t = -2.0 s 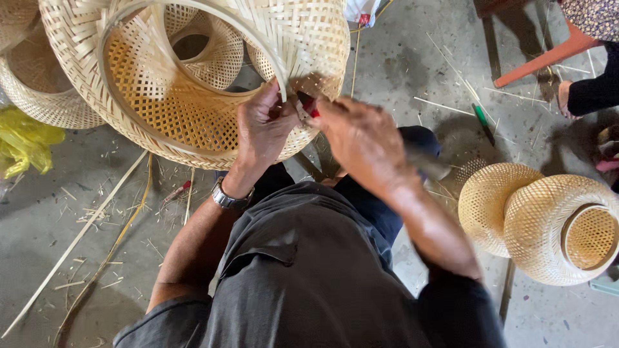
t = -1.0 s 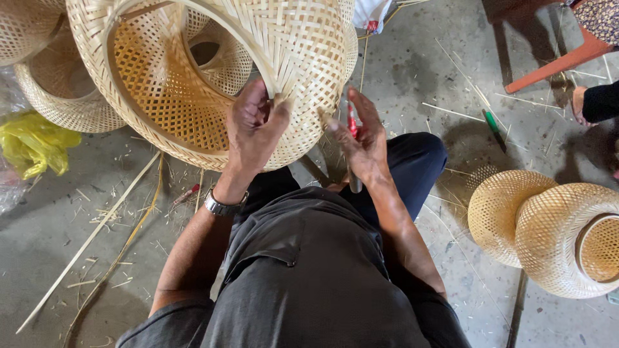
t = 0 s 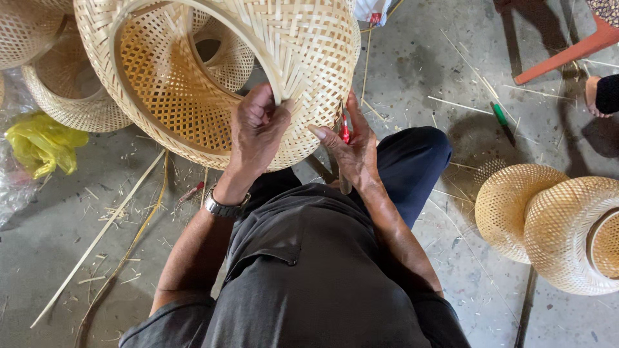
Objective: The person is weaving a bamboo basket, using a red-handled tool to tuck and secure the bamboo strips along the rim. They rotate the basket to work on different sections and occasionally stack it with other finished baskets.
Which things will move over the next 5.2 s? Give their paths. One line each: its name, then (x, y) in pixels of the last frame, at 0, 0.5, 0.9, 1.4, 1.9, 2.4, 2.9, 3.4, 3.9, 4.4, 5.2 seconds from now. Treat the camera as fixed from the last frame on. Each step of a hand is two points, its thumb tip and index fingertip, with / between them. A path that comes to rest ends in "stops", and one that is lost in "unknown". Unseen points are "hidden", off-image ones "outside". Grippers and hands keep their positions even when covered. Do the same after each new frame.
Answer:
large woven bamboo basket: (217, 56) (202, 60) (197, 62) (200, 62) (198, 60) (199, 59) (217, 57) (234, 68) (216, 58) (193, 58) (191, 64)
red-handled knife: (344, 145) (352, 142) (348, 146) (350, 146) (344, 149) (341, 148) (384, 156) (377, 122) (384, 126) (366, 152) (355, 155)
left hand: (291, 103)/(294, 93) (295, 110)/(296, 85) (298, 112)/(299, 89) (298, 114)/(299, 90) (296, 115)/(298, 87) (295, 104)/(296, 96) (297, 117)/(296, 106) (237, 87)/(250, 57) (256, 41)/(263, 48) (265, 47)/(271, 44) (267, 55)/(270, 52)
right hand: (315, 132)/(342, 87) (344, 135)/(350, 106) (320, 134)/(325, 113) (313, 135)/(325, 116) (311, 131)/(319, 112) (310, 131)/(328, 121) (339, 151)/(354, 135) (342, 119)/(364, 60) (381, 128)/(391, 94) (331, 141)/(359, 92) (318, 145)/(318, 116)

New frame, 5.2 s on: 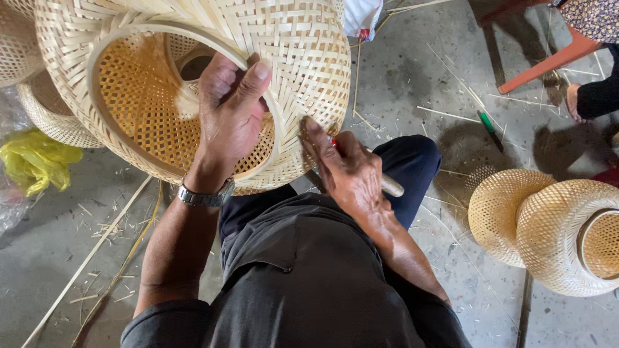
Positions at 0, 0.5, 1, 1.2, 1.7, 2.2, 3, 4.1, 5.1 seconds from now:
large woven bamboo basket: (193, 75) (188, 75) (217, 84) (217, 85) (209, 94) (227, 90) (220, 76) (203, 60) (232, 72)
red-handled knife: (350, 159) (374, 136) (354, 143) (356, 145) (347, 152) (372, 128) (364, 157) (375, 101) (366, 149)
left hand: (264, 66)/(267, 63) (248, 69)/(255, 65) (256, 78)/(266, 74) (256, 82)/(268, 76) (266, 85)/(263, 99) (228, 81)/(268, 87) (216, 47)/(243, 53) (289, 109)/(288, 114) (237, 47)/(248, 39)
right hand: (315, 151)/(314, 122) (355, 127)/(368, 112) (326, 130)/(333, 115) (329, 140)/(332, 120) (330, 146)/(327, 121) (339, 132)/(358, 72) (334, 155)/(350, 109) (338, 111)/(363, 38) (340, 141)/(362, 95)

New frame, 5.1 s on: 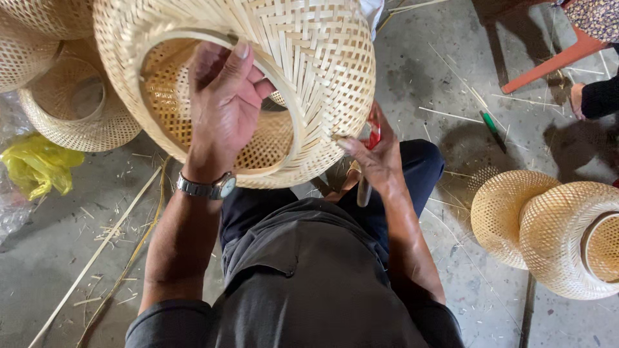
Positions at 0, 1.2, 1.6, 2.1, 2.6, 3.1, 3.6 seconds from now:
large woven bamboo basket: (234, 72) (242, 81) (252, 81) (252, 83) (251, 86) stops
red-handled knife: (368, 150) (367, 141) (388, 138) (371, 149) (367, 151) (370, 156) (394, 136)
left hand: (239, 48)/(251, 39) (300, 128)/(286, 86) (314, 131)/(312, 106) (316, 137)/(319, 111) (313, 141)/(318, 118) (308, 129)/(309, 119) (316, 129)/(314, 112)
right hand: (343, 142)/(366, 96) (332, 137)/(364, 91) (363, 137)/(382, 101) (347, 157)/(324, 105) (340, 160)/(319, 118) (345, 160)/(327, 133) (348, 143)/(341, 105)

